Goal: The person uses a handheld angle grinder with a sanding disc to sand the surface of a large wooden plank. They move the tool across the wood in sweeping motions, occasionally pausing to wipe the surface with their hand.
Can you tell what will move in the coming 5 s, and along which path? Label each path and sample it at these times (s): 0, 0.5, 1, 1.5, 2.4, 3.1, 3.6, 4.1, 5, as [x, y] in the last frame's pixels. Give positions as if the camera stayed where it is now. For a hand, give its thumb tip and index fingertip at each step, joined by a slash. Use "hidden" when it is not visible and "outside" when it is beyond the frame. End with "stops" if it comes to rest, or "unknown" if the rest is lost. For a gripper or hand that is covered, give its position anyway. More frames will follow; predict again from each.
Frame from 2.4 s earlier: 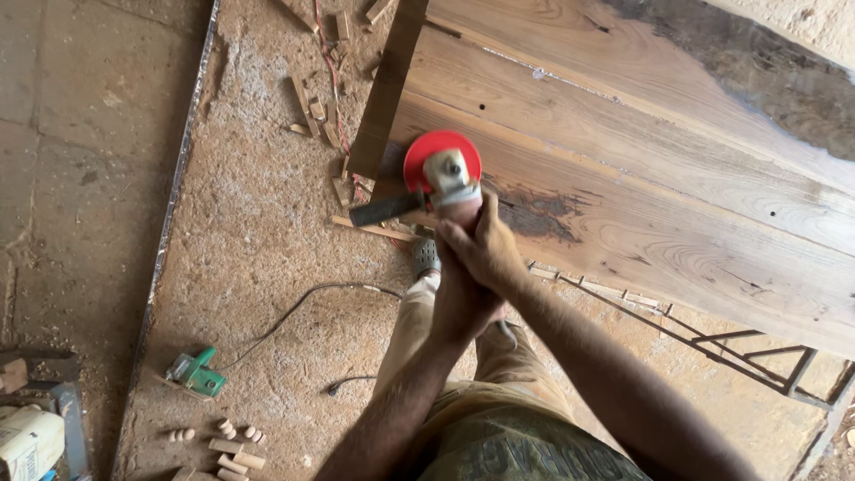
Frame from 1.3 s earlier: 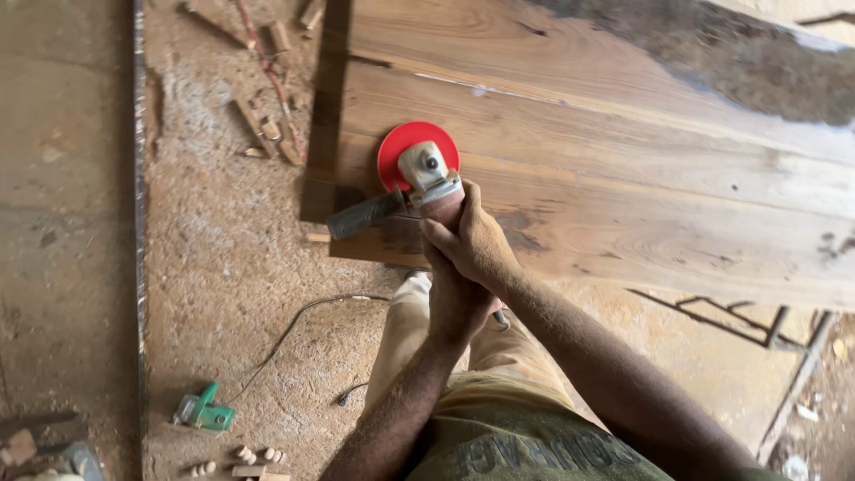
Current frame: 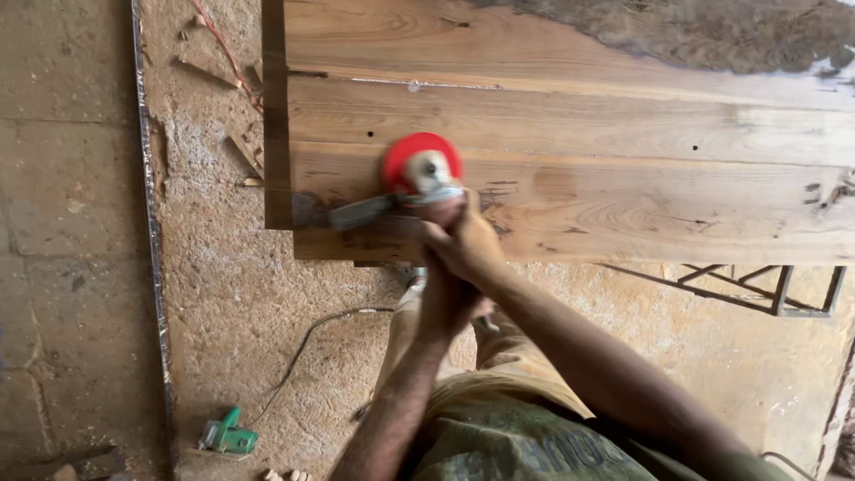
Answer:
angle grinder with red sanding disc: [434, 195] [411, 180] [556, 202] [674, 244] [613, 210] [406, 177] [377, 169] [378, 216] [374, 189]
left hand: [491, 258]/[463, 217] [464, 251]/[412, 206] [520, 243]/[478, 186] [468, 177]/[413, 136] [427, 222]/[368, 200] [475, 267]/[418, 233] [458, 235]/[400, 217] [462, 261]/[405, 248] [459, 247]/[398, 236]
right hand: [425, 222]/[464, 188] [405, 210]/[441, 174] [531, 225]/[562, 210] [651, 256]/[670, 247] [612, 234]/[636, 216] [401, 215]/[428, 174] [379, 206]/[396, 158] [383, 252]/[393, 201] [374, 230]/[388, 180]

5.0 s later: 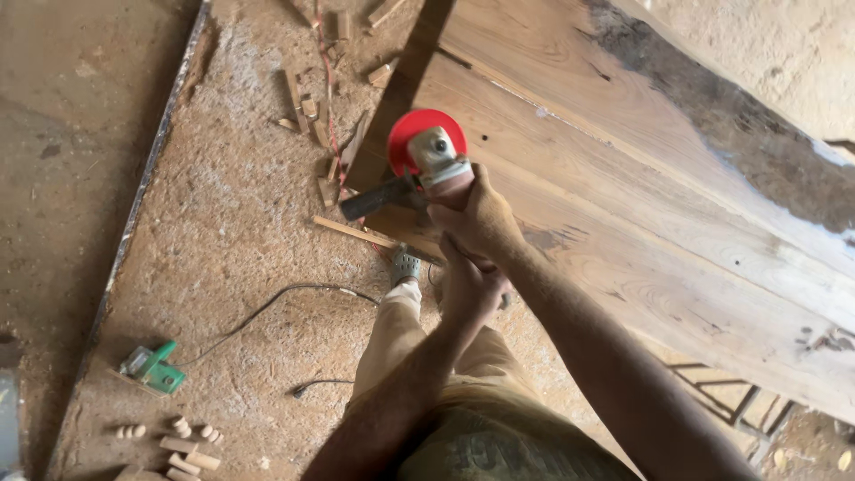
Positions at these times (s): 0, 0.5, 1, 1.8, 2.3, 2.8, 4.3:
angle grinder with red sanding disc: [445, 174] [458, 189] [535, 213] [526, 213] [466, 173] [463, 165] [400, 230]
left hand: [513, 258]/[446, 228] [526, 275]/[466, 240] [553, 316]/[517, 264] [547, 286]/[503, 234] [511, 246]/[450, 200] [511, 237]/[453, 198] [451, 291]/[397, 265]
right hand: [433, 213]/[458, 170] [447, 221]/[479, 187] [513, 239]/[547, 219] [506, 230]/[543, 217] [445, 199]/[482, 177] [446, 197]/[481, 166] [401, 262]/[432, 216]

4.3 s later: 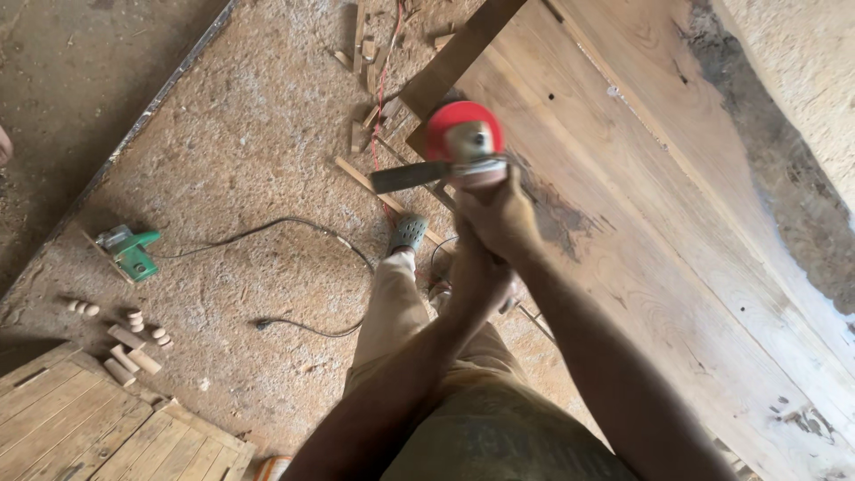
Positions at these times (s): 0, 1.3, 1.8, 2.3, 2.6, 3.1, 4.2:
angle grinder with red sanding disc: [477, 167] [565, 115] [490, 140] [539, 101] [483, 131] [548, 124] [666, 257]
left hand: [513, 239]/[464, 200] [593, 201]/[541, 147] [559, 208]/[498, 184] [581, 184]/[512, 137] [546, 200]/[471, 173] [587, 205]/[522, 157] [634, 320]/[616, 262]
right hand: [465, 200]/[505, 168] [540, 145]/[575, 127] [479, 179]/[509, 130] [510, 137]/[543, 103] [472, 167]/[504, 127] [521, 155]/[561, 131] [640, 258]/[655, 259]

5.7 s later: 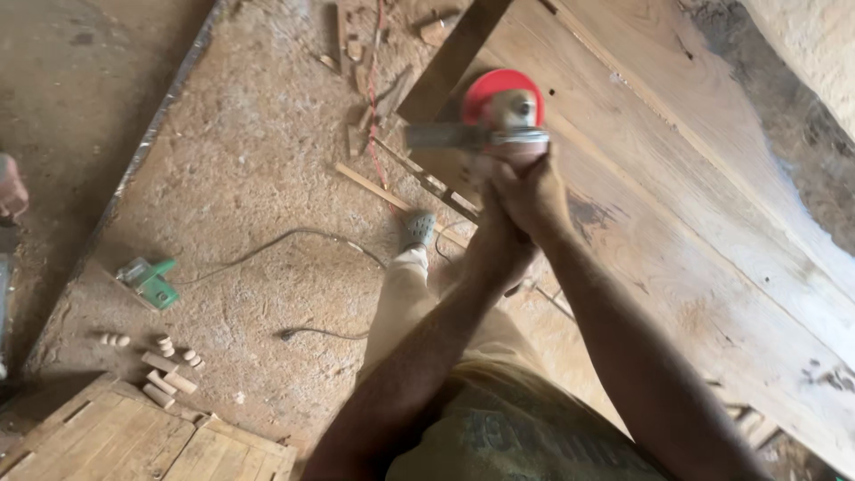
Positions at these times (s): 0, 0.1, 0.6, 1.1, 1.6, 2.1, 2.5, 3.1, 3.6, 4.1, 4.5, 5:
angle grinder with red sanding disc: [517, 136] [487, 144] [545, 219] [644, 295] [532, 219] [593, 216] [687, 268] [676, 260] [695, 253] [764, 317] [729, 275] [559, 154]
left hand: [542, 218]/[503, 176] [522, 219]/[482, 182] [576, 285]/[536, 238] [623, 361]/[600, 306] [546, 291]/[547, 256] [618, 295]/[595, 240] [687, 346]/[669, 280] [706, 350]/[689, 316] [750, 350]/[726, 316] [722, 359]/[715, 322] [705, 347]/[684, 288] [584, 236]/[556, 191]
right hand: [499, 168]/[534, 145] [467, 175]/[504, 152] [525, 242]/[562, 219] [615, 297]/[635, 293] [506, 238]/[518, 238] [568, 233]/[599, 217] [656, 275]/[672, 278] [648, 279]/[649, 274] [660, 270]/[675, 259] [749, 315]/[745, 298] [702, 280]/[705, 278] [533, 181]/[568, 166]

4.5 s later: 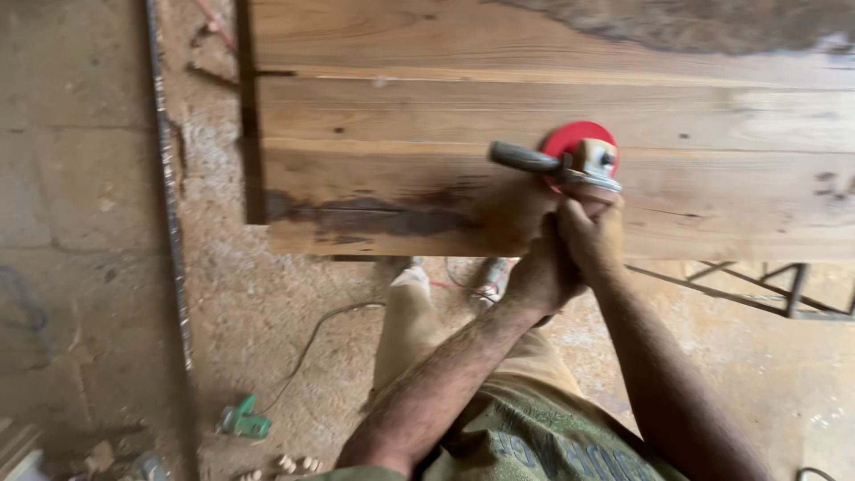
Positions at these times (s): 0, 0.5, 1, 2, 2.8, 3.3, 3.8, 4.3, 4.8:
angle grinder with red sanding disc: [589, 182] [337, 184] [413, 201] [348, 194] [310, 264] [302, 247] [346, 249] [327, 244] [397, 193]
left hand: [595, 268]/[553, 219] [391, 240]/[355, 214] [461, 267]/[403, 230] [409, 253]/[352, 232] [374, 294]/[325, 291] [366, 278]/[326, 278] [402, 299]/[345, 285] [391, 278]/[342, 266] [442, 256]/[389, 229]
right hand: [567, 201]/[583, 193] [332, 217]/[369, 181] [405, 231]/[442, 193] [349, 229]/[378, 185] [320, 292]/[332, 235] [305, 279]/[322, 226] [350, 277]/[374, 226] [338, 269]/[360, 226] [395, 222]/[433, 182]

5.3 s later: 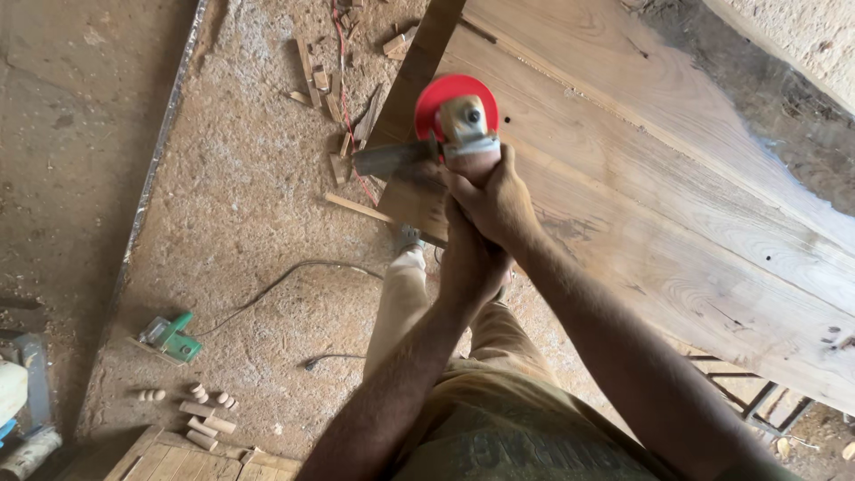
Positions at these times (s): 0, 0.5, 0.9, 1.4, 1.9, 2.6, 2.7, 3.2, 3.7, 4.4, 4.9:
angle grinder with red sanding disc: [470, 146] [470, 175] [498, 101] [482, 106] [450, 194] [547, 133] [565, 144] [658, 184] [702, 238] [472, 154] [549, 210]
left hand: [518, 229]/[452, 182] [521, 248]/[461, 207] [552, 185]/[482, 146] [540, 186]/[467, 152] [516, 249]/[461, 213] [590, 218]/[531, 165] [602, 231]/[544, 179] [672, 268]/[633, 213] [675, 310]/[653, 264] [502, 240]/[467, 198] [582, 296]/[539, 238]
right hand: [452, 179]/[491, 152] [461, 208]/[492, 173] [482, 135]/[516, 99] [472, 141]/[499, 95] [442, 224]/[473, 181] [526, 162]/[561, 141] [544, 170]/[580, 149] [634, 202]/[658, 195] [678, 246]/[688, 247] [449, 187]/[483, 169] [528, 235]/[563, 212]

